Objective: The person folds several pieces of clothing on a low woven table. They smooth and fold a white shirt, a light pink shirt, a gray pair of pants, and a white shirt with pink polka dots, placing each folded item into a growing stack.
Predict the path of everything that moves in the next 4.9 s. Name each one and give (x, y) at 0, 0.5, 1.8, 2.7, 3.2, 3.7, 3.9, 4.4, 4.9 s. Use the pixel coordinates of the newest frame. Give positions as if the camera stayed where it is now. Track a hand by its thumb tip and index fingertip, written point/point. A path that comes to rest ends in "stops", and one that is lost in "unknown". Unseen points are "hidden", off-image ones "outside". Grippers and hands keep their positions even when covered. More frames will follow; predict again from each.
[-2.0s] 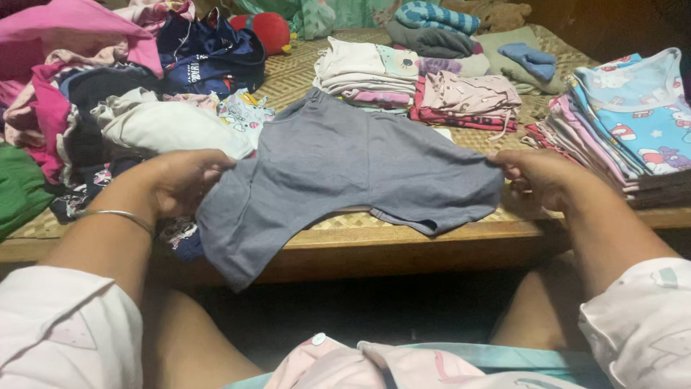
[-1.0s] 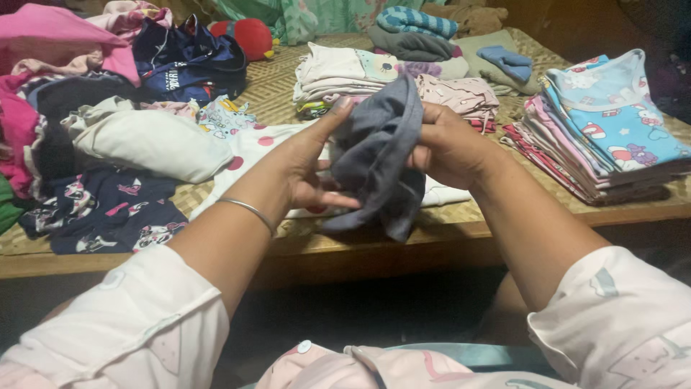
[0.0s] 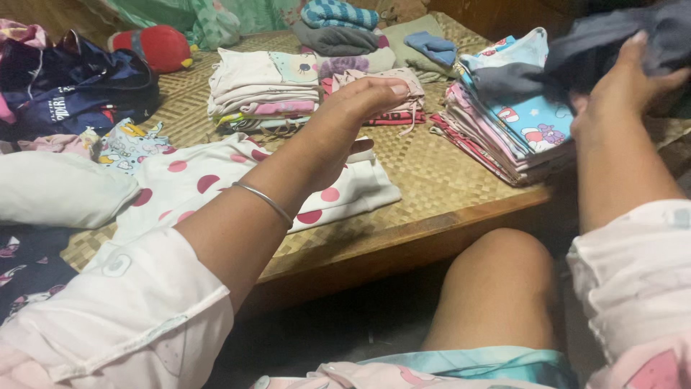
gray shorts: (605, 52) (573, 85) hidden hidden hidden hidden hidden hidden hidden
white shirt with pink polka dots: (243, 178) (243, 178) (243, 178) (243, 178) (263, 185) (269, 183) (273, 185) (280, 182) (277, 192)
plain off-white garment: (59, 189) (59, 189) outside outside stops
left hand: (397, 93)/(407, 90) (343, 145)/(342, 147) outside (204, 209)/(183, 187) (208, 222)/(179, 194) (207, 236)/(179, 210) (197, 232)/(164, 215) (194, 215)/(177, 222) (224, 193)/(214, 174)
right hand: (630, 46)/(667, 65) (406, 105)/(410, 94) (222, 206)/(221, 188) (222, 216)/(218, 192) (317, 189)/(323, 163) (330, 216)/(325, 173) (331, 209)/(326, 175) (355, 184)/(360, 167) (341, 171)/(338, 157)

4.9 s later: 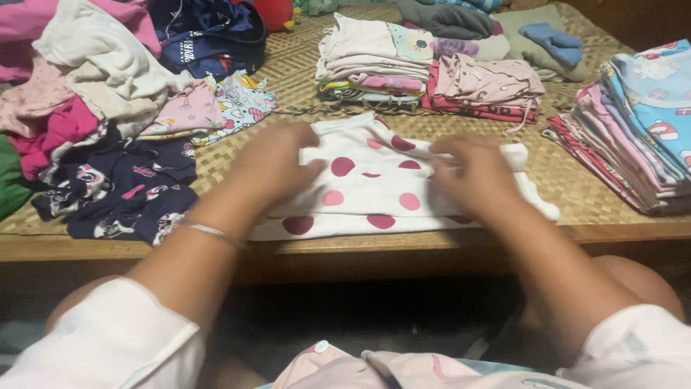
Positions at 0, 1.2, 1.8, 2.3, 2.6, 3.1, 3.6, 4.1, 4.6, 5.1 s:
white shirt with pink polka dots: (383, 182) (378, 181) (387, 201) (377, 182) (374, 188) (368, 184) (374, 178) (383, 176) stops
left hand: (318, 171)/(309, 150) (290, 135)/(295, 134) (321, 172)/(321, 158) (281, 92)/(253, 84) (290, 136)/(271, 125) (271, 130)/(270, 117) (270, 175)/(275, 177) (281, 182)/(275, 184) (280, 200)/(278, 185) (260, 188)/(267, 183)
right hand: (435, 169)/(433, 154) (477, 138)/(476, 124) (507, 173)/(503, 160) (468, 120)/(470, 111) (448, 162)/(448, 144) (469, 149)/(468, 139) (500, 184)/(493, 160) (517, 167)/(506, 154) (517, 181)/(512, 177) (520, 199)/(507, 167)

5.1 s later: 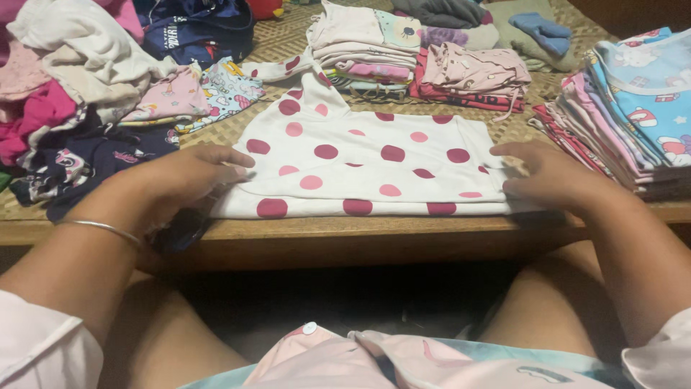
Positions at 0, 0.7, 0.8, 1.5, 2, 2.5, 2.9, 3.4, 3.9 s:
white shirt with pink polka dots: (369, 162) (361, 163) (364, 162) (364, 171) (359, 175) (357, 171) (361, 167) (367, 180) (368, 183)
left hand: (243, 176)/(251, 171) (238, 183)/(229, 191) (239, 196)/(230, 199) (264, 199)/(243, 211) (257, 212)/(244, 220) (276, 187)/(267, 169) (354, 201)/(358, 169) (288, 89)/(289, 88) (275, 114)/(270, 122)
right hand: (506, 186)/(494, 154) (443, 179)/(447, 159) (449, 183)/(449, 162) (387, 160)/(389, 156) (353, 156)/(355, 160) (361, 167)/(359, 159) (399, 202)/(402, 164) (472, 122)/(461, 110) (474, 128)/(473, 115)

